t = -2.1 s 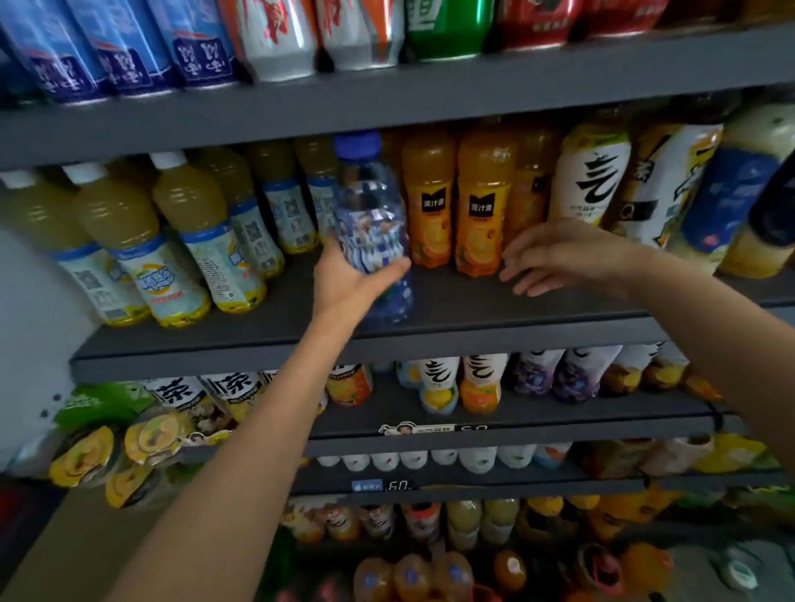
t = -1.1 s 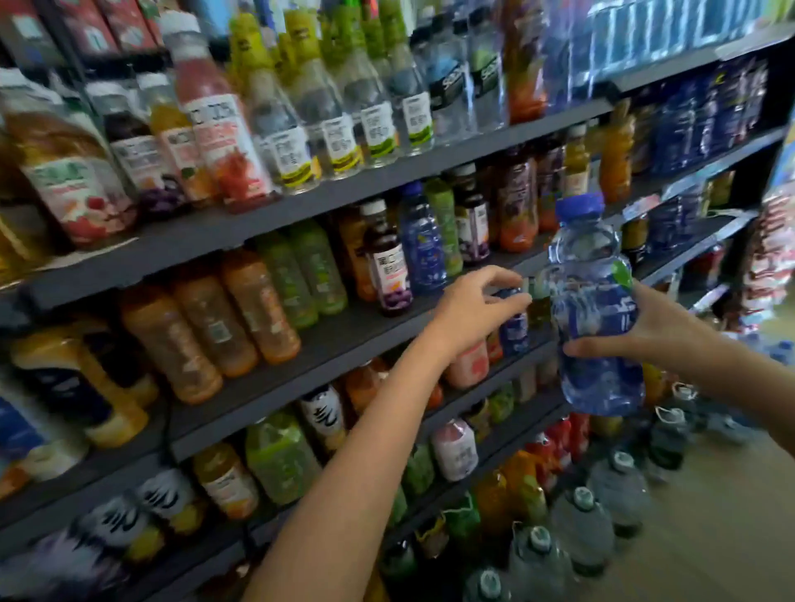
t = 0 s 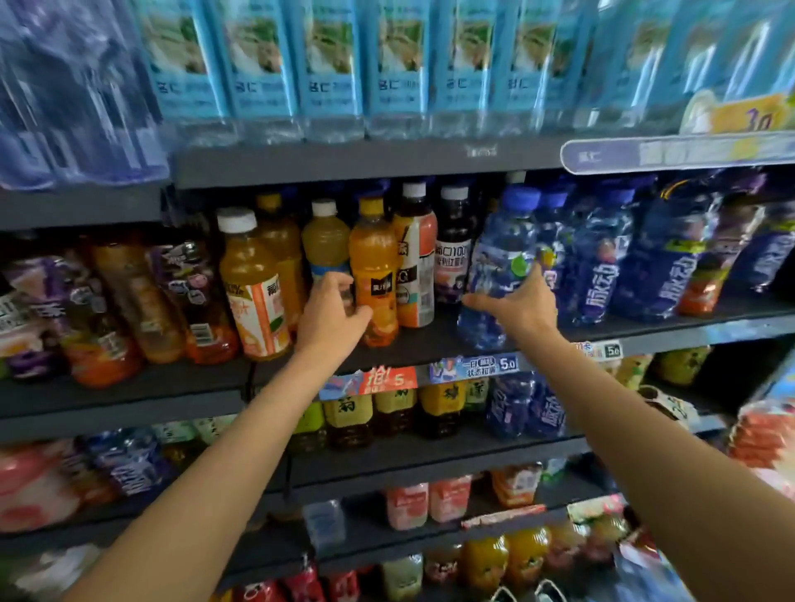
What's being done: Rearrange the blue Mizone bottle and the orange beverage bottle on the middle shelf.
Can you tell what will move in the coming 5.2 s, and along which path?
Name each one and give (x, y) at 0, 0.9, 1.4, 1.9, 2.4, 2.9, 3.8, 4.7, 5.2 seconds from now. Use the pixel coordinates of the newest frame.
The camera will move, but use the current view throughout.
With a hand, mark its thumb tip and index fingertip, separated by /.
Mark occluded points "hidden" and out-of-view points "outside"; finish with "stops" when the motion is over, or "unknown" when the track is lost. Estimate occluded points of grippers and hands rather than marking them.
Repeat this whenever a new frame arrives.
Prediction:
blue Mizone bottle with picture label: (499, 267) (471, 266) (495, 262) (504, 253) (504, 253) hidden hidden hidden hidden
orange Minute Maid bottle with yellow cap: (374, 271) (374, 271) (374, 271) (376, 268) (350, 287) outside outside outside outside
blue Mizone bottle with yellow fruit mark: (550, 248) (538, 261) (548, 257) (548, 267) (548, 267) hidden hidden hidden hidden
left hand: (365, 302)/(352, 278) (482, 305)/(445, 275) (504, 300)/(458, 279) (394, 282)/(352, 271) (377, 322)/(341, 293) outside outside outside outside
right hand: (464, 293)/(530, 260) (520, 283)/(563, 252) (532, 282)/(575, 245) (446, 283)/(454, 251) (337, 286)/(349, 238) outside outside outside outside

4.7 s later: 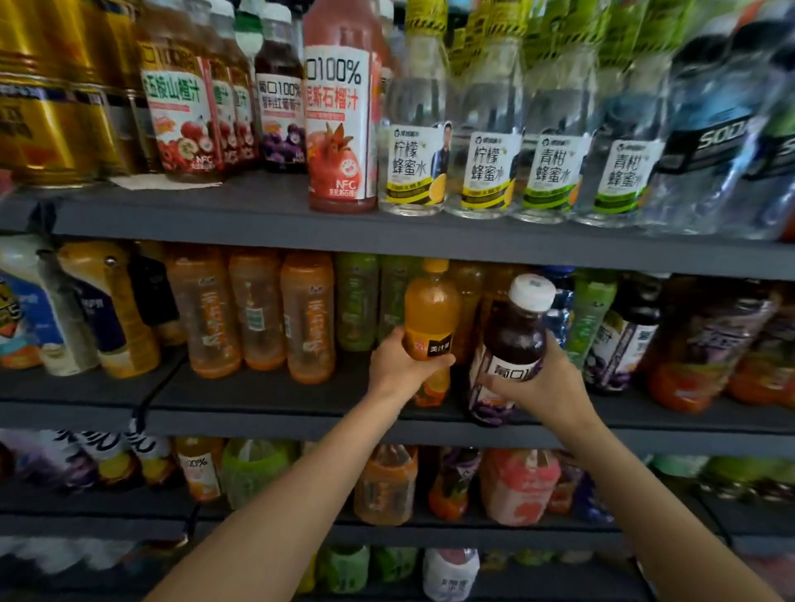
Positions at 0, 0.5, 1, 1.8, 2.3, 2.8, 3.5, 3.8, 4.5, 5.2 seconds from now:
orange Minute Maid bottle with yellow cap: (431, 329) (478, 326) (478, 341) stops
dark grape juice bottle with white cap: (509, 351) (627, 306) (379, 40) (271, 93) (267, 100) stops
yellow juice bottle with white cap: (199, 467) (199, 467) (199, 467) (199, 467) (199, 467) (199, 467) (184, 466) (74, 538) outside (268, 69)
left hand: (454, 353)/(426, 331) (500, 357)/(461, 325) (361, 205)/(293, 85) (188, 129)/(196, 94) (67, 122)/(91, 102) outside (13, 524)/(48, 501) outside/(94, 482) outside (289, 172)/(303, 151)
right hand: (480, 377)/(515, 330) (597, 360)/(588, 287) (302, 134)/(348, 48) (239, 113)/(306, 84) (208, 115)/(198, 115) (151, 469)/(146, 471) (154, 469)/(209, 438) (45, 548)/(77, 498) outside outside

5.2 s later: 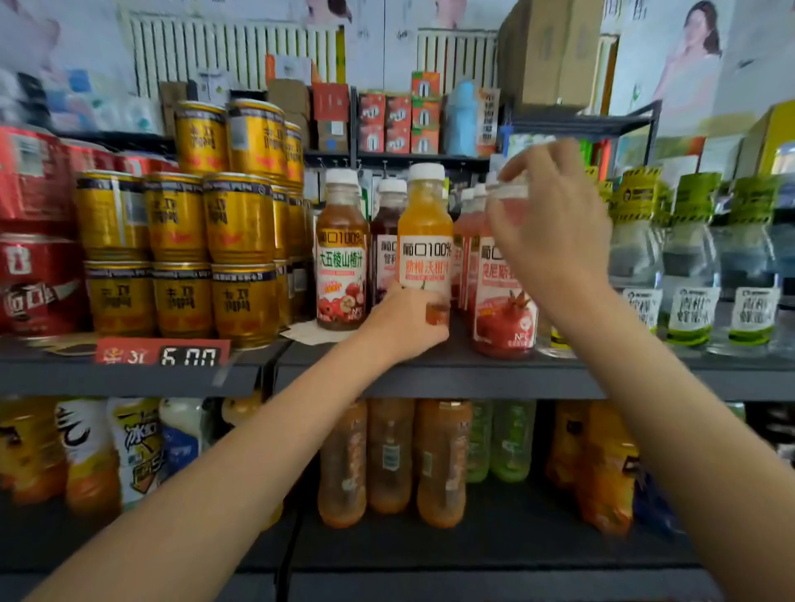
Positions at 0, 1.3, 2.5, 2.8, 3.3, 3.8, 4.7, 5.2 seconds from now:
orange Minute Maid bottle with yellow cap: (609, 469) (609, 469) (609, 469) (614, 451) (593, 484) (560, 474) (592, 446) (594, 456)
yellow juice bottle with white cap: (425, 246) (442, 274) (442, 274) hidden hidden hidden hidden hidden
blue Mizone bottle with lemon label: (653, 496) (653, 496) (653, 496) (653, 496) (653, 496) (653, 496) (687, 470) outside
left hand: (447, 326)/(449, 304) (305, 505)/(315, 500) (435, 531)/(442, 498) (587, 518)/(567, 467) (671, 539)/(601, 471) (609, 503)/(560, 454) (645, 503)/(625, 466) outside
right hand: (500, 190)/(511, 168) (370, 474)/(392, 482) (612, 483)/(661, 469) (597, 470)/(639, 452) (596, 537)/(604, 483) (578, 523)/(578, 483) (681, 495)/(712, 440) outside

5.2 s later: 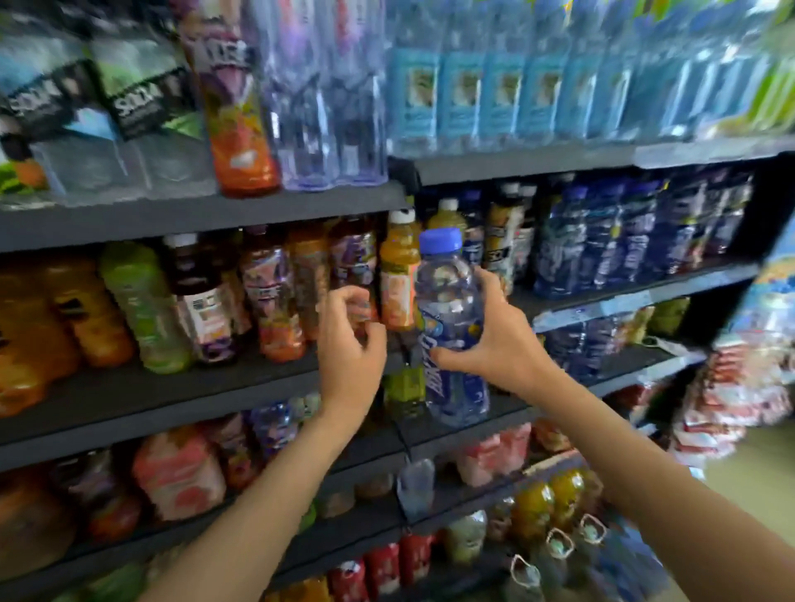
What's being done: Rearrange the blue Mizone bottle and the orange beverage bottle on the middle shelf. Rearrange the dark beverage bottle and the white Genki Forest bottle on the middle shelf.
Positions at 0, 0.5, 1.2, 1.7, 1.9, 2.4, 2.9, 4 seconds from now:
blue Mizone bottle with lemon label: (450, 328) (622, 275) (569, 237) (522, 241) (543, 233) hidden hidden hidden
dark iced tea bottle with colorful label: (502, 238) (502, 238) (505, 248) (474, 288) (435, 325) outside outside outside
left hand: (370, 321)/(366, 293) (517, 253)/(499, 236) (524, 241)/(485, 222) (494, 270)/(444, 248) (450, 299)/(405, 284) outside unknown
right hand: (425, 347)/(453, 271) (603, 288)/(629, 230) (547, 259)/(572, 209) (499, 256)/(528, 224) (497, 263)/(501, 235) (22, 413)/(2, 428) outside outside

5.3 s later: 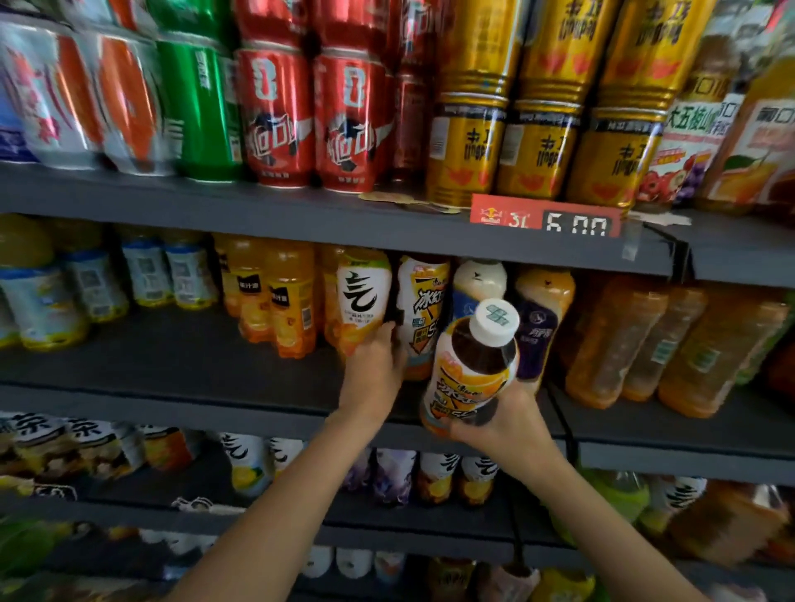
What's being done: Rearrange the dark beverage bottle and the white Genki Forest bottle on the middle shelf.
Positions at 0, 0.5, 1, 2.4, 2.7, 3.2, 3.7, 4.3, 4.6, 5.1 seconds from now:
dark iced tea bottle with colorful label: (472, 370) (415, 330) (418, 329) (409, 332) stops
white and orange Genki Forest bottle with black cap: (363, 298) (363, 298) (364, 307) (175, 530) (158, 516) (275, 496) (288, 482) (298, 495) (281, 475) (285, 460)
white Genki Forest bottle with blue trim: (247, 463) (247, 463) (247, 463) (247, 463) (247, 463) (250, 444) (225, 447) stops
white and orange Genki Forest bottle with green trim: (286, 454) (286, 454) (286, 454) (286, 454) (286, 454) (286, 454) (286, 454) (271, 453) (261, 452) (258, 453)
left hand: (402, 345)/(395, 320) (399, 379)/(383, 324) (383, 321)/(362, 298) (197, 571)/(183, 532) (158, 550)/(176, 497) (261, 457)/(232, 432) (241, 462)/(207, 443) (287, 476)/(258, 457) (275, 482)/(248, 461) (277, 470)/(250, 457)
right hand: (433, 423)/(449, 366) (391, 373)/(422, 329) (405, 365)/(430, 344) (148, 531)/(191, 499) (146, 517)/(218, 473) (275, 506)/(327, 473) (287, 490)/(330, 456) (298, 496)/(343, 467) (284, 471)/(332, 436) (298, 486)/(311, 481)

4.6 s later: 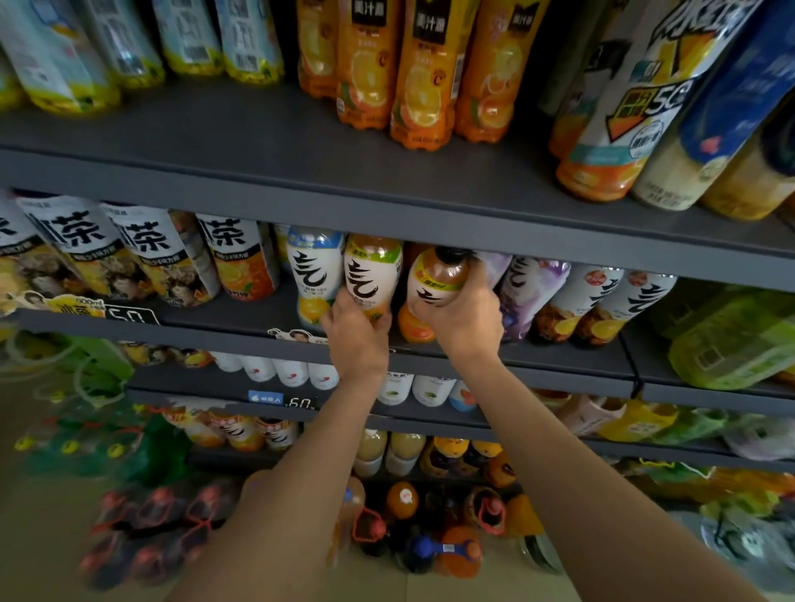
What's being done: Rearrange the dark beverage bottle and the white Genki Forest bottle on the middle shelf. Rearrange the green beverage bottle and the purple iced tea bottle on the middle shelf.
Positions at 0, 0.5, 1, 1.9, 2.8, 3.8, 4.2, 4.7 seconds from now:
white and orange Genki Forest bottle with black cap: (432, 292) (412, 279) (413, 274) (642, 304) hidden hidden hidden hidden
white and orange Genki Forest bottle with green trim: (371, 276) (370, 274) (369, 269) (607, 309) hidden hidden hidden hidden
left hand: (385, 310)/(348, 287) (387, 297)/(350, 283) (384, 293)/(351, 269) outside outside outside outside outside
right hand: (411, 294)/(461, 259) (411, 315)/(420, 312) (413, 312)/(415, 308) outside outside outside outside outside

